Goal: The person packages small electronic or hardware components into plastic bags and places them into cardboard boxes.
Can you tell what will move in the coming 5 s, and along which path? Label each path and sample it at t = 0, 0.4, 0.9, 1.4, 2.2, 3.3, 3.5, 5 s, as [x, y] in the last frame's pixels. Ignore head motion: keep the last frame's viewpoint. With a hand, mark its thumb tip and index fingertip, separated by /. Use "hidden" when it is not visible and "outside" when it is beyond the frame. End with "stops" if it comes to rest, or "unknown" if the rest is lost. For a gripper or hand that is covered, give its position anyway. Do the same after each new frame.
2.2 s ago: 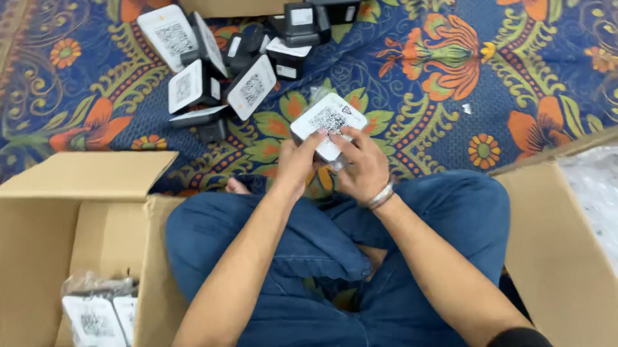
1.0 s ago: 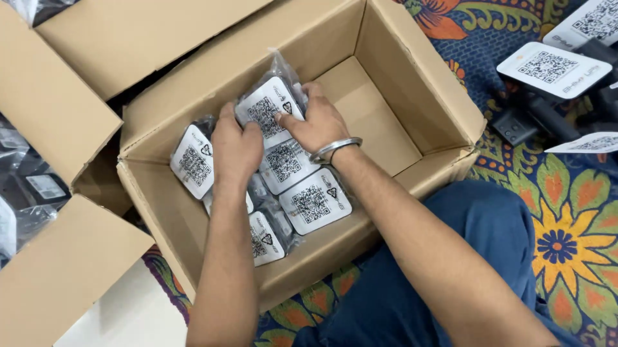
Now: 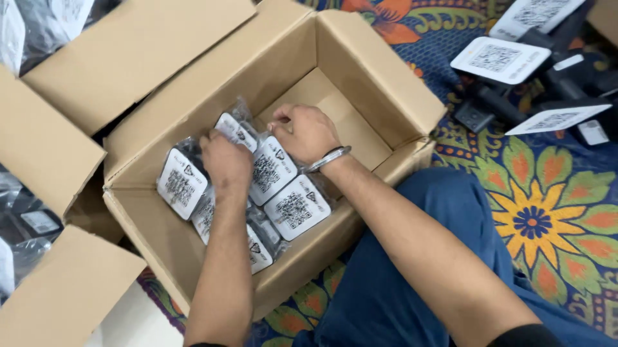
QR code payment device in plastic wrap: [237, 132] [307, 179] stops
black and white QR code payment device: [558, 119] [558, 119] [558, 119] [558, 119] [558, 119] [558, 119] [558, 119] [565, 168]
left hand: [235, 144]/[220, 136] outside outside outside outside outside outside outside
right hand: [272, 127]/[279, 117] outside outside outside outside outside outside outside

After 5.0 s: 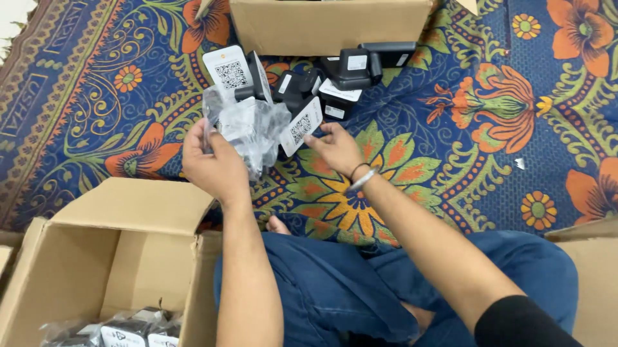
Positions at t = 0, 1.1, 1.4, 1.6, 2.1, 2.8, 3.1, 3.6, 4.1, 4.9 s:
black and white QR code payment device: [301, 126] [394, 176] [400, 193] [431, 182] [385, 213] [374, 179] [397, 179] [373, 167] [366, 165] [394, 178]
clear plastic bag: [246, 130] [335, 179] [337, 188] [349, 188] [366, 195] [365, 164] [407, 182] [383, 179] [380, 179] [396, 201]
left hand: [212, 131]/[208, 121] [334, 149]/[330, 148] [335, 160]/[332, 157] [351, 159]/[346, 158] [379, 169]/[382, 169] [417, 188]/[416, 183] [450, 227]/[450, 221] [364, 170]/[367, 177] [358, 167]/[362, 170] [382, 181]/[387, 189]
right hand: [305, 140]/[323, 131] [398, 209]/[403, 158] [418, 196]/[421, 179] [455, 195]/[440, 182] [404, 206]/[394, 200] [402, 201]/[398, 187] [424, 189]/[423, 177] [418, 184]/[417, 185] [408, 191]/[401, 190] [414, 199]/[407, 208]

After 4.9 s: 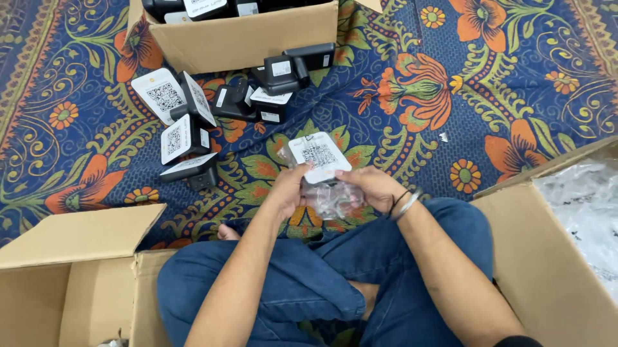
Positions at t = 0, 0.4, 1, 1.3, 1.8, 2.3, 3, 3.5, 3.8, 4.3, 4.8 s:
black and white QR code payment device: [319, 158] [323, 172] [324, 170] [285, 152] [37, 315] outside [68, 342] [80, 342] [113, 331] stops
clear plastic bag: [323, 178] [326, 189] [324, 173] [287, 152] [41, 309] outside [67, 334] [84, 338] [114, 325] stops
left hand: [311, 163]/[321, 171] [318, 199]/[319, 187] [327, 188]/[319, 175] [272, 160]/[272, 147] outside/[3, 306] outside outside outside/[35, 328] [142, 225]/[147, 210] [617, 257]/outside [560, 244]/[551, 239]
right hand: [339, 174]/[336, 184] [342, 187]/[343, 188] [338, 181]/[332, 163] [296, 215]/[295, 185] [46, 304]/[25, 269] outside [53, 337]/[51, 302] [22, 324]/[9, 308] [157, 205]/[153, 200] outside [582, 282]/[592, 277]

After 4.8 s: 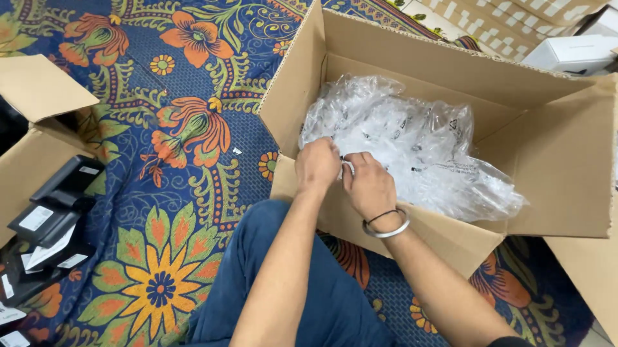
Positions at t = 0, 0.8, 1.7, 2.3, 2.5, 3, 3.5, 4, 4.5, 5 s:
black and white QR code payment device: outside outside outside outside outside outside [138, 244] [147, 279] [166, 237] [162, 256]
clear plastic bag: [340, 159] [209, 200] [95, 284] [117, 283] [60, 333] outside outside [89, 336] [133, 257] [135, 271]
left hand: [332, 151]/[328, 152] [153, 207]/[160, 195] [99, 277]/[93, 308] [124, 310]/[100, 293] outside outside outside [58, 313]/[62, 303] [171, 281]/[167, 267] [175, 268]/[177, 260]
right hand: [343, 170]/[348, 160] [271, 194]/[259, 189] [141, 277]/[135, 275] [132, 274]/[121, 274] [104, 292]/[98, 294] outside [137, 253]/[134, 254] [152, 282]/[143, 279] [179, 251]/[168, 250] [178, 262]/[173, 251]

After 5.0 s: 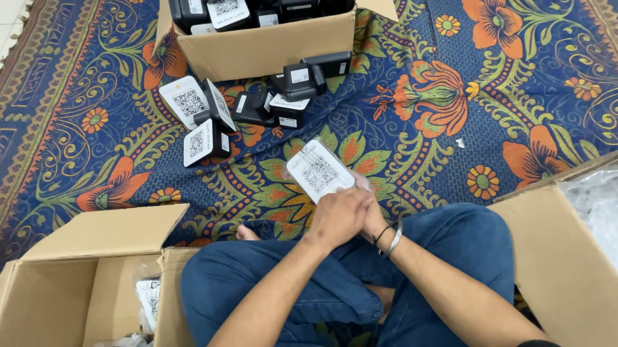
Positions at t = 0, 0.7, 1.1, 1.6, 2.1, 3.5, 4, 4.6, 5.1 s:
black and white QR code payment device: [321, 172] [324, 161] [276, 157] [281, 166] [333, 195] [75, 277] [51, 342] [64, 327] [109, 332]
clear plastic bag: [323, 172] [333, 173] [291, 171] [302, 179] [332, 200] [72, 266] [45, 335] [63, 323] [108, 326]
left hand: [366, 200]/[367, 194] [319, 168]/[331, 173] [278, 161]/[286, 158] [284, 168]/[292, 169] [323, 195]/[320, 199] [50, 309]/[44, 280] outside [58, 342]/[22, 325] [306, 190]/[309, 174]
right hand: [344, 190]/[343, 177] [352, 178]/[341, 165] [324, 239]/[320, 243] [385, 164]/[375, 165] [351, 197]/[349, 203] [101, 270]/[88, 234] outside/[30, 303] [42, 319]/[53, 300] [325, 171]/[324, 173]

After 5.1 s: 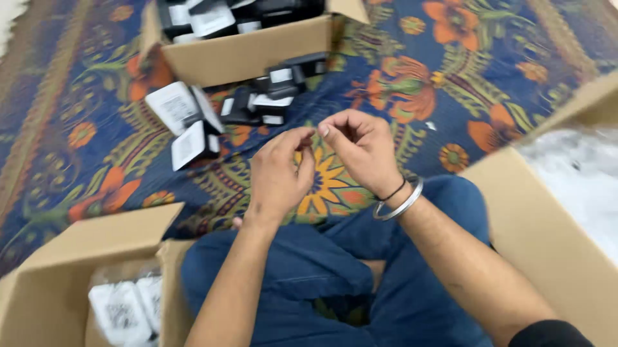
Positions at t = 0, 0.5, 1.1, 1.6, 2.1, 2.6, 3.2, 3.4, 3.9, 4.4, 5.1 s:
black and white QR code payment device: [272, 108] [272, 108] [272, 108] [272, 108] [272, 108] [281, 106] [334, 162] [339, 167] [320, 183] [314, 150] [311, 149]
clear plastic bag: hidden hidden outside [392, 146] [242, 144] [248, 142] [275, 159] [280, 170] [275, 167] [284, 178] [304, 145]
left hand: [308, 146]/[310, 131] [607, 209]/outside [606, 173]/[590, 148] [350, 159]/[344, 137] [220, 144]/[214, 137] [247, 126]/[246, 128] [276, 143]/[262, 146] [283, 156]/[276, 155] [265, 150]/[266, 149] [276, 147]/[283, 146] [342, 164]/[344, 160]
right hand: [325, 127]/[323, 131] outside outside [424, 148]/[434, 149] [302, 134]/[306, 137] [290, 98]/[295, 107] [342, 170]/[341, 176] [346, 178]/[348, 179] [332, 187]/[340, 177] [341, 157]/[325, 156] [334, 166]/[322, 167]

